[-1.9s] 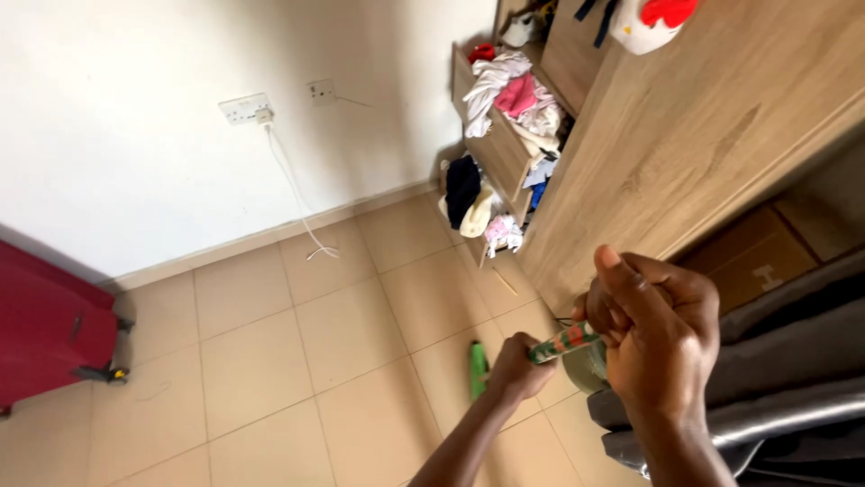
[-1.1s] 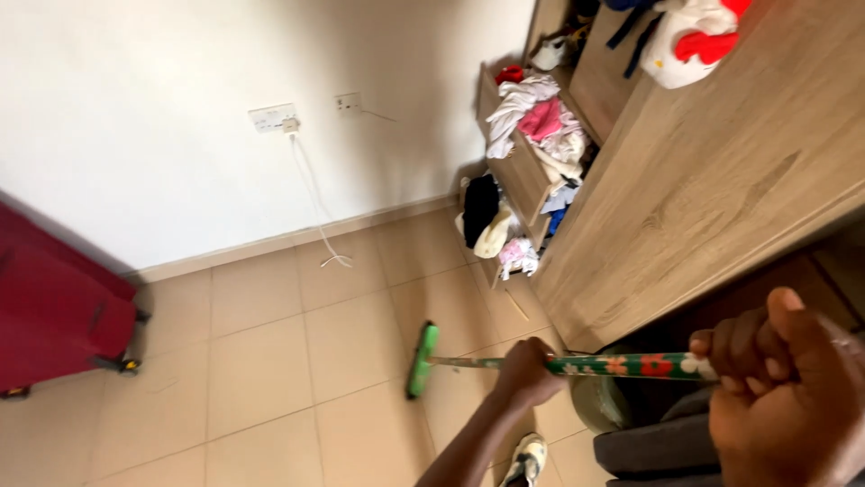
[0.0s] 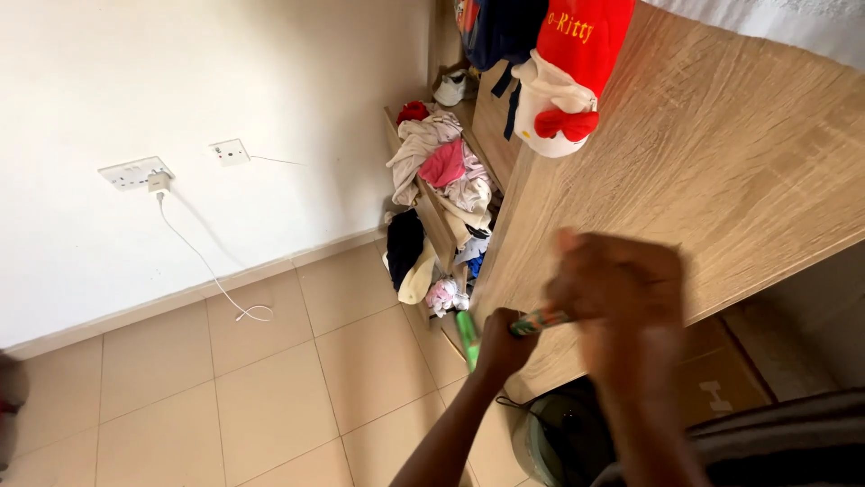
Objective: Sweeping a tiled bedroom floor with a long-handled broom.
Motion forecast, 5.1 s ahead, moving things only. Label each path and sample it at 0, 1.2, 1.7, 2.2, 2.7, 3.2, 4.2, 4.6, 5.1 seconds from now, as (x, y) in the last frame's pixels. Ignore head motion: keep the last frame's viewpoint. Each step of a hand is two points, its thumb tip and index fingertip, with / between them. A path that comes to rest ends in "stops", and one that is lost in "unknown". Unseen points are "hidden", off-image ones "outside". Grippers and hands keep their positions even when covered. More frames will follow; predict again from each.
green broom with floral handle: (519, 326) (478, 335) (367, 302) (254, 267) (188, 250) (185, 255) (172, 210) (178, 230) (181, 194)
left hand: (538, 331)/(529, 335) (484, 338)/(474, 345) (388, 306)/(387, 307) (305, 278)/(297, 280) (256, 269)/(251, 273) (259, 277)/(253, 280) (256, 262)/(253, 259) (243, 262)/(239, 273) (251, 219)/(253, 225)
right hand: (582, 248)/(579, 293) (603, 259)/(608, 319) (508, 214)/(505, 275) (192, 187)/(205, 225) (187, 112)/(196, 163) (107, 132)/(97, 150) (33, 24)/(62, 87) (71, 110)/(96, 150) (72, 79)/(77, 107)

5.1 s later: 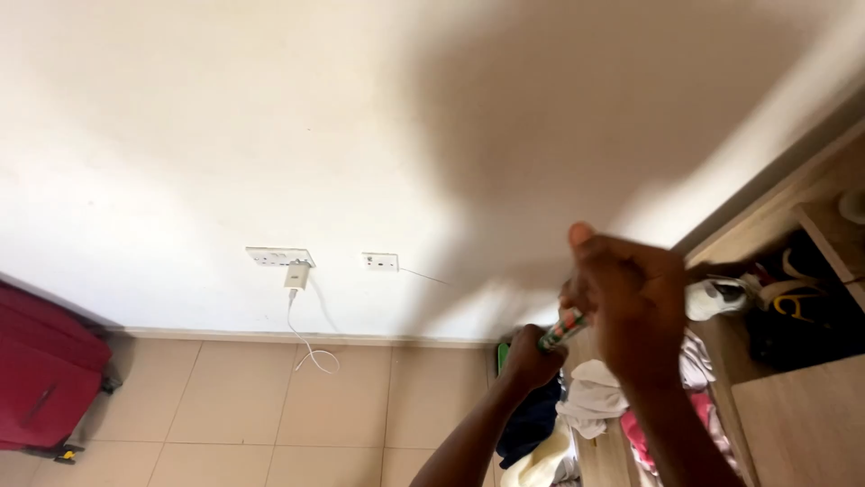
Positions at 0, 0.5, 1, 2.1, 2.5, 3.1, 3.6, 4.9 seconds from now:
green broom with floral handle: (549, 340) (434, 354) (322, 350) (167, 385) (166, 379) (59, 468) (128, 392) (192, 244)
left hand: (561, 349)/(554, 353) (451, 361)/(446, 370) (349, 352)/(345, 357) (221, 384)/(217, 395) (264, 369)/(264, 379) (143, 453)/(142, 462) (214, 386)/(212, 388) (228, 268)/(225, 275)
right hand: (588, 232)/(579, 274) (469, 281)/(475, 333) (390, 240)/(405, 284) (154, 309)/(181, 336) (4, 291)/(17, 352) outside/(10, 441) (32, 292)/(61, 348) (131, 133)/(158, 163)

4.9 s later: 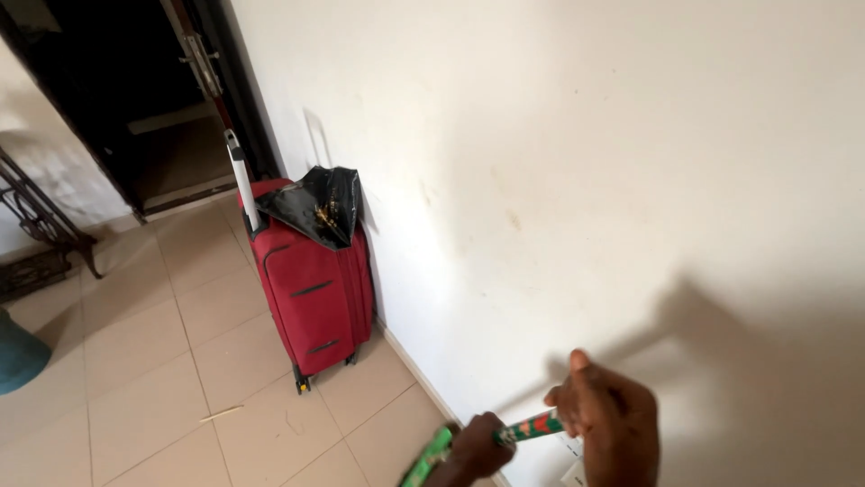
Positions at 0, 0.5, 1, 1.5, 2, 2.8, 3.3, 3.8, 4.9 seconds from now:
green broom with floral handle: (508, 434) (454, 376) (362, 338) (342, 347) (335, 358) (341, 324) (243, 328) (117, 352) outside
left hand: (508, 440)/(498, 437) (462, 382)/(453, 389) (394, 349)/(388, 357) (375, 365)/(368, 364) (368, 382)/(362, 386) (384, 356)/(379, 364) (289, 353)/(283, 348) (206, 376)/(173, 395) outside
right hand: (579, 351)/(577, 409) (531, 327)/(536, 378) (332, 259)/(350, 301) (392, 249)/(399, 293) (342, 257)/(337, 304) (317, 216)/(315, 257) (237, 242)/(237, 283) (83, 189)/(124, 231) outside

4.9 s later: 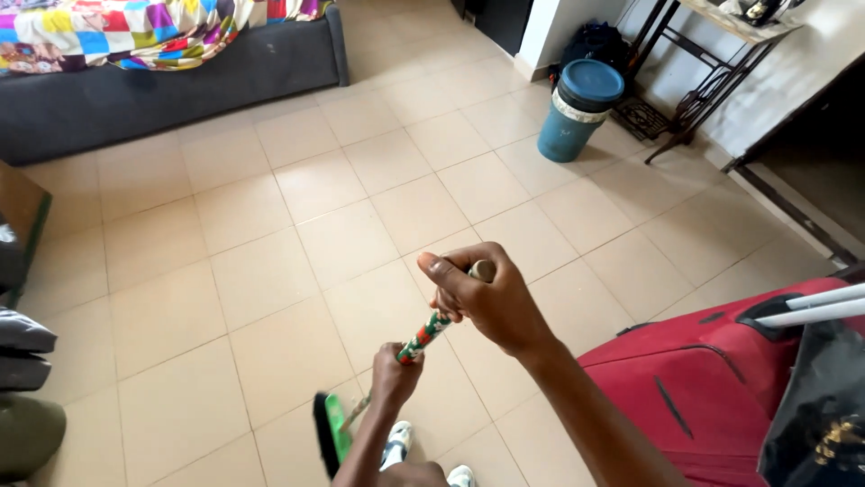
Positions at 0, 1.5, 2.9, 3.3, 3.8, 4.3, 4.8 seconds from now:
green broom with floral handle: (409, 352) (378, 327) (260, 252) (188, 158) (77, 221) (204, 142) (225, 46)
left hand: (420, 351)/(411, 364) (417, 280)/(414, 271) (301, 260)/(302, 266) (258, 183)/(257, 199) (136, 248)/(118, 255) (243, 176)/(235, 183) (275, 88)/(266, 104)
right hand: (425, 253)/(451, 297) (285, 295)/(317, 296) (168, 167)/(199, 207) outside/(55, 86) outside/(31, 147) (132, 39)/(158, 60) outside

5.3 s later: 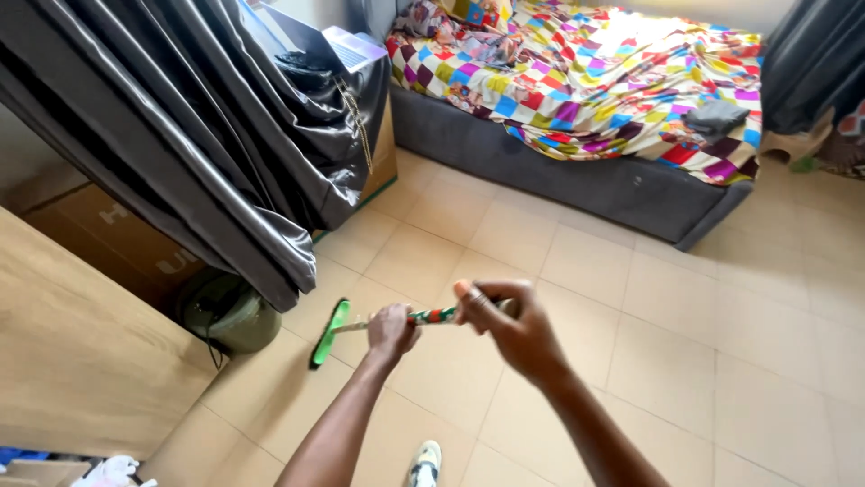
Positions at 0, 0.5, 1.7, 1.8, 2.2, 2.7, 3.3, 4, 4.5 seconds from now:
green broom with floral handle: (414, 318) (352, 272) (515, 221) (502, 243) (608, 318) outside (643, 348) (826, 430) (651, 303)
left hand: (414, 325)/(410, 319) (389, 288)/(379, 287) (523, 245)/(510, 246) (504, 261)/(494, 263) (599, 332)/(596, 330) outside/(821, 399) (619, 353)/(607, 346) (857, 441)/(853, 429) (642, 321)/(623, 321)
right hand: (460, 287)/(457, 321) (390, 238)/(387, 261) (556, 136)/(561, 150) (546, 182)/(544, 205) (690, 280)/(681, 311) outside (769, 311)/(759, 325) (826, 341)/(839, 353) (756, 258)/(748, 269)

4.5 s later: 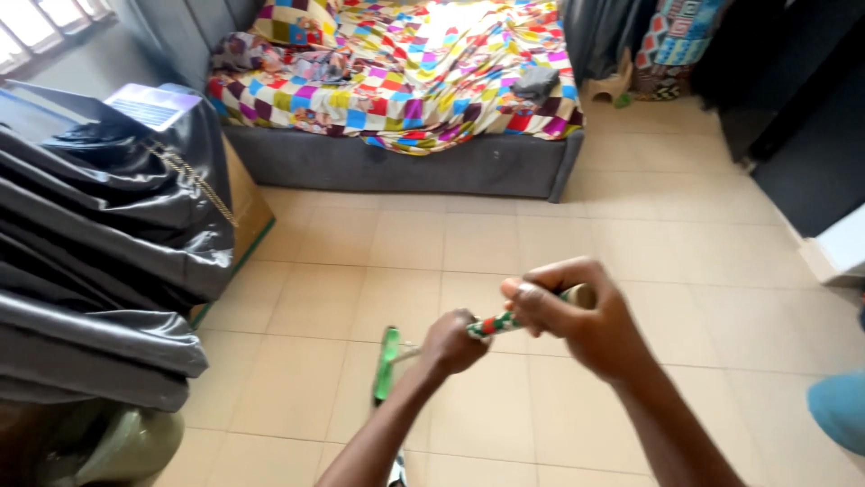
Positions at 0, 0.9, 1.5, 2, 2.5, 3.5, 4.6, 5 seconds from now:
green broom with floral handle: (474, 330) (146, 283) (345, 224) (333, 139) (262, 180) (447, 73) (313, 102) (332, 33)
left hand: (488, 333)/(474, 337) (205, 294)/(201, 301) (384, 237)/(378, 245) (378, 162)/(371, 170) (282, 204)/(258, 201) (470, 101)/(460, 112) (330, 125)/(322, 127) (351, 62)/(348, 67)
right hand: (518, 287)/(519, 296) (133, 255)/(145, 269) (298, 162)/(322, 169) (281, 46)/(300, 77) (272, 145)/(283, 151) outside/(429, 7) (319, 62)/(326, 65) outside

